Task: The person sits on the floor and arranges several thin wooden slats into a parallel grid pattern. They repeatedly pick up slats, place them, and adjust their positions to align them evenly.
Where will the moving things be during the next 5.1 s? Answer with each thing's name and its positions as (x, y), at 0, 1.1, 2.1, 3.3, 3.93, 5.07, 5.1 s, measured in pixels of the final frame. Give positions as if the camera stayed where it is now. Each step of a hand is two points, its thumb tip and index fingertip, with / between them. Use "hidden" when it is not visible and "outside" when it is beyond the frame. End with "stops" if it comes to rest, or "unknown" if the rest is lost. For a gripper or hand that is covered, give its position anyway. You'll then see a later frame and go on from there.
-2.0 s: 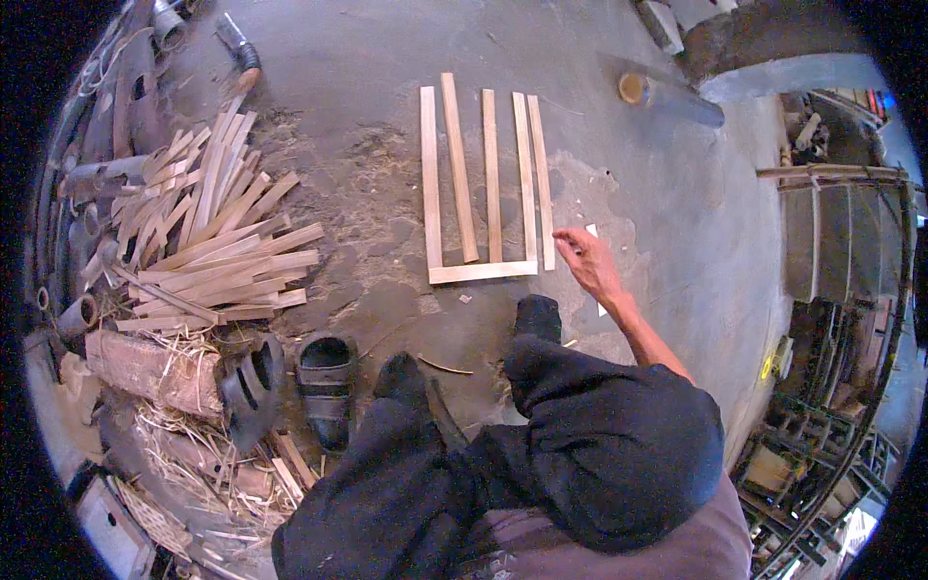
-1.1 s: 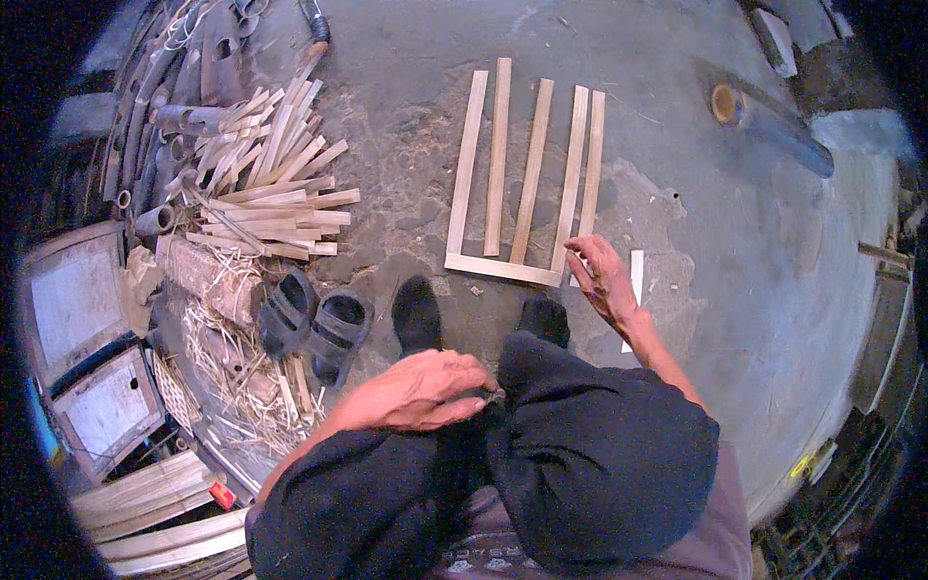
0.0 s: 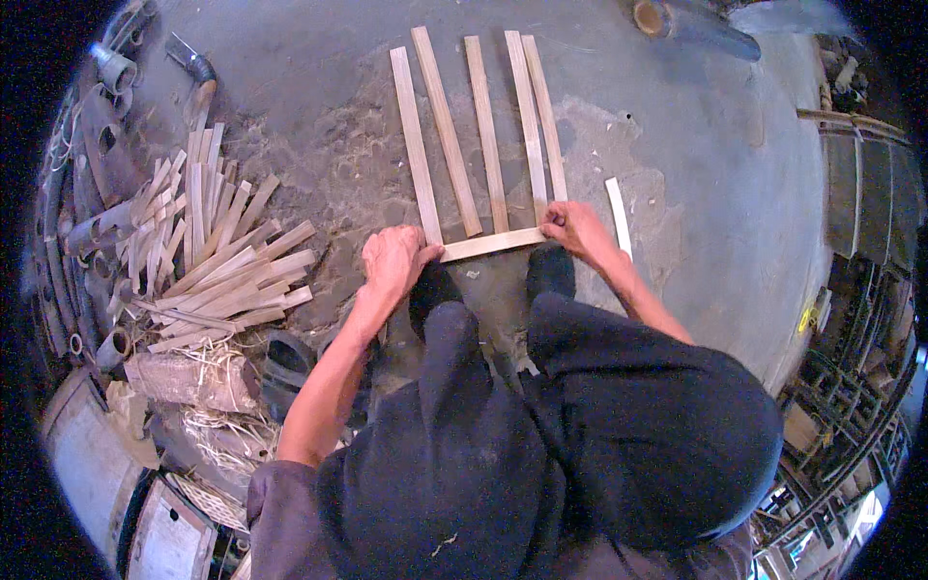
left hand: (441, 251)/(415, 251) (437, 255)/(415, 254) (438, 253)/(418, 253) (463, 261)/(466, 221) stops
right hand: (543, 228)/(550, 224) (441, 161)/(429, 110) (425, 151)/(436, 153) (431, 165)/(437, 163) (473, 151)/(487, 103) (474, 155)/(491, 112) (476, 154)/(492, 111)

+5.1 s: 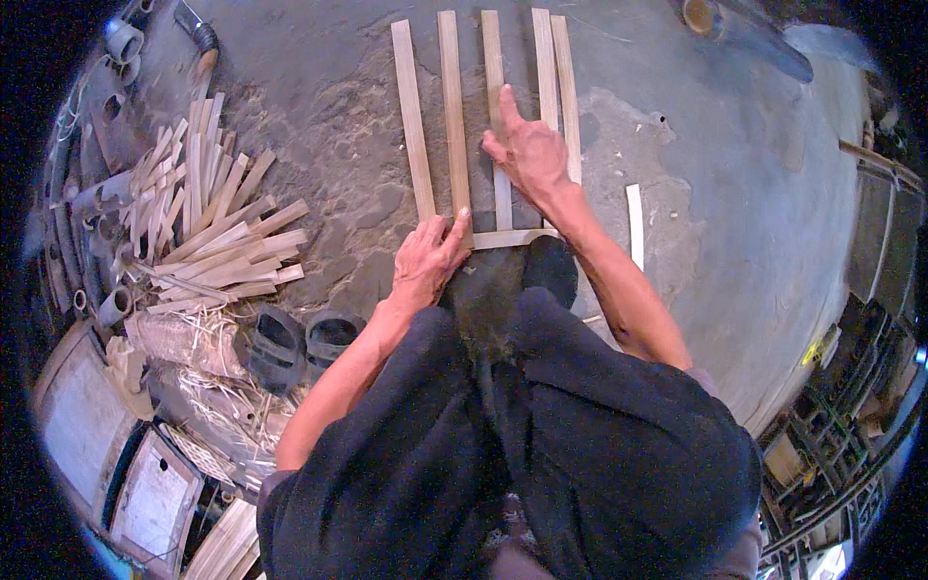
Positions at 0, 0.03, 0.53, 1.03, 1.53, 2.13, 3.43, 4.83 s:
left hand: (463, 253)/(471, 211) (463, 254)/(471, 212) (463, 250)/(471, 209) (462, 247)/(470, 207) (461, 248)/(469, 207) (458, 244)/(460, 209) (273, 185)/(242, 171) (242, 174)/(231, 170)
right hand: (488, 137)/(512, 91) (490, 136)/(513, 90) (492, 130)/(513, 82) (484, 134)/(503, 86) (481, 131)/(503, 88) (648, 202)/(652, 204) (601, 161)/(601, 155) (571, 152)/(572, 144)

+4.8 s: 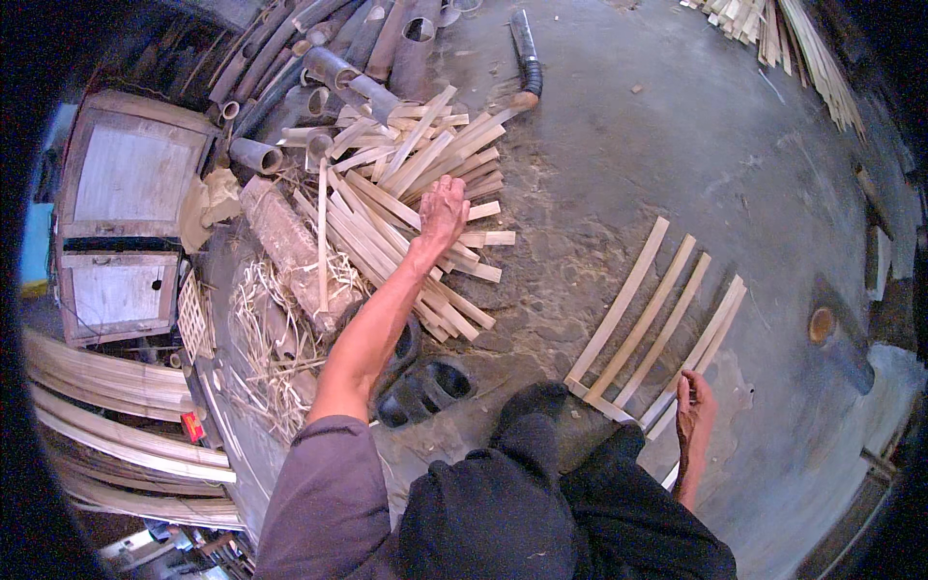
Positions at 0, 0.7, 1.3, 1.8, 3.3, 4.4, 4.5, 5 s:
brown wooden slat: hidden hidden hidden (459, 178) (657, 326) (675, 338) stops
thin wooden slat: (447, 168) (391, 117) (413, 145) stops
left hand: (466, 203)/(461, 190) (393, 92)/(385, 72) (470, 185)/(469, 170) (469, 184)/(472, 171) (691, 275)/(686, 270) (609, 380)/(637, 349) (610, 378)/(637, 349) (610, 396)/(645, 373)
right hand: (685, 381)/(687, 375) (678, 377)/(681, 370) (673, 385)/(677, 378) (668, 377)/(672, 371) (647, 373)/(631, 367) (660, 375)/(656, 368) stops

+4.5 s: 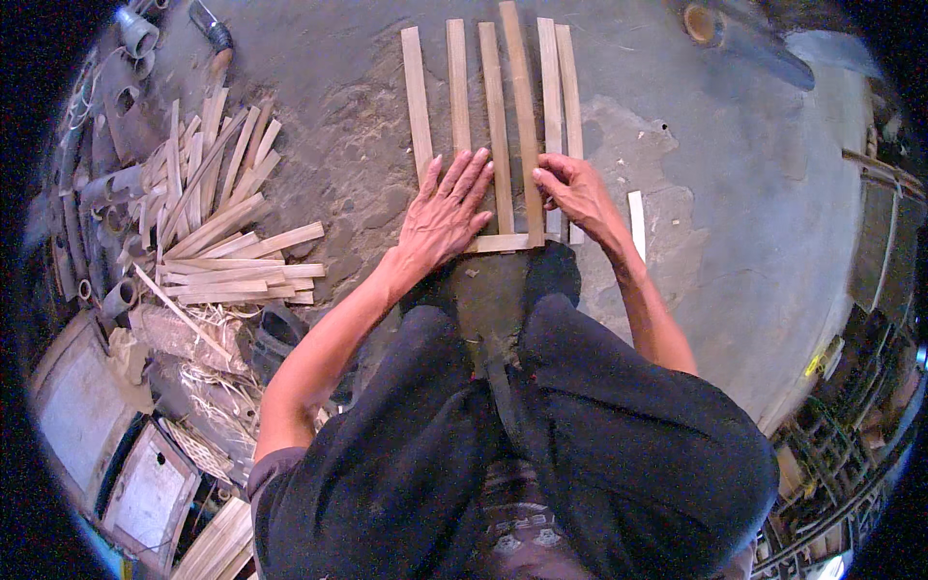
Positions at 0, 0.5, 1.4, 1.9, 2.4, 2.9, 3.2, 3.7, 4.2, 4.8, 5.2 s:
left hand: (486, 213)/(490, 166) (500, 230)/(516, 183) (495, 231)/(512, 184) unknown
right hand: (536, 173)/(529, 169) (534, 175)/(533, 170) (528, 182)/(542, 151) (518, 186)/(536, 134) (549, 168)/(570, 131) (541, 169)/(560, 125) (545, 168)/(563, 128) (515, 188)/(533, 141) stops

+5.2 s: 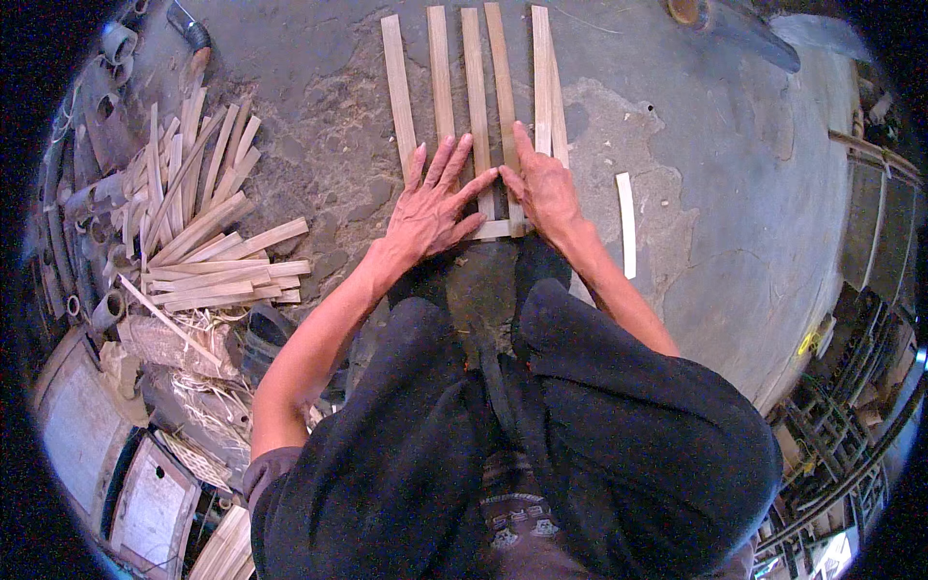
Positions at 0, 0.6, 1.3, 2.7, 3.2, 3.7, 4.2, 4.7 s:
left hand: (481, 218)/(496, 168) (481, 214)/(498, 168) (442, 169)/(425, 116) (445, 177)/(462, 136) (442, 181)/(472, 147) (444, 181)/(473, 147) (447, 179)/(471, 149) (433, 180)/(472, 146)
right hand: (503, 171)/(521, 125) (562, 168)/(564, 164) (490, 213)/(489, 216) (495, 195)/(503, 203) (510, 182)/(536, 191) (495, 203)/(506, 219) (508, 182)/(524, 185) (476, 202)/(487, 150)

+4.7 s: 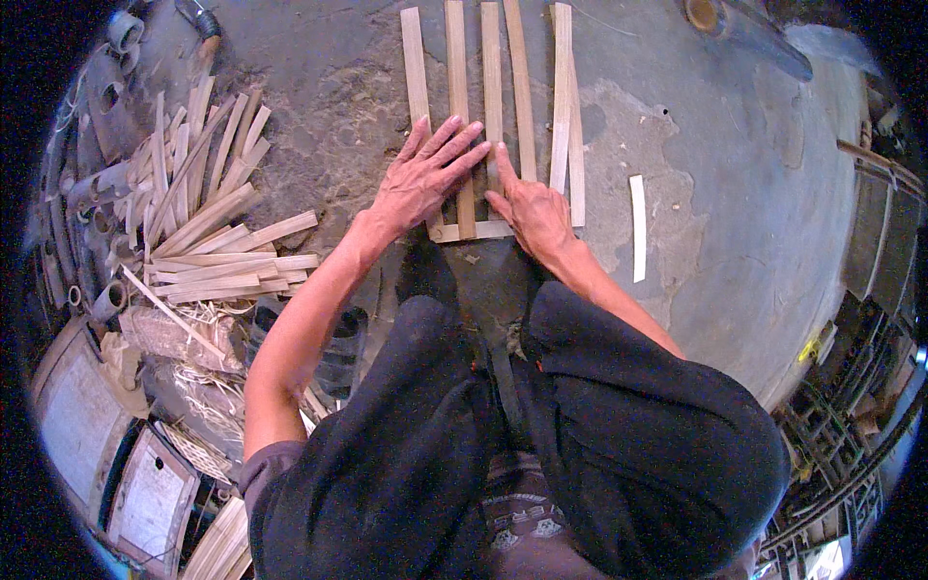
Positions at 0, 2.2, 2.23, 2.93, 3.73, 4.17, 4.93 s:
narrow light wooden slat: (577, 119) (577, 119) (577, 119) (577, 119) (577, 119) (573, 117) (607, 116)
right hand: (490, 199)/(503, 147) (548, 165)/(563, 129) (548, 165)/(562, 128) (549, 163)/(566, 128) (546, 164)/(563, 129) (569, 155)/(587, 124) (531, 217)/(534, 204)

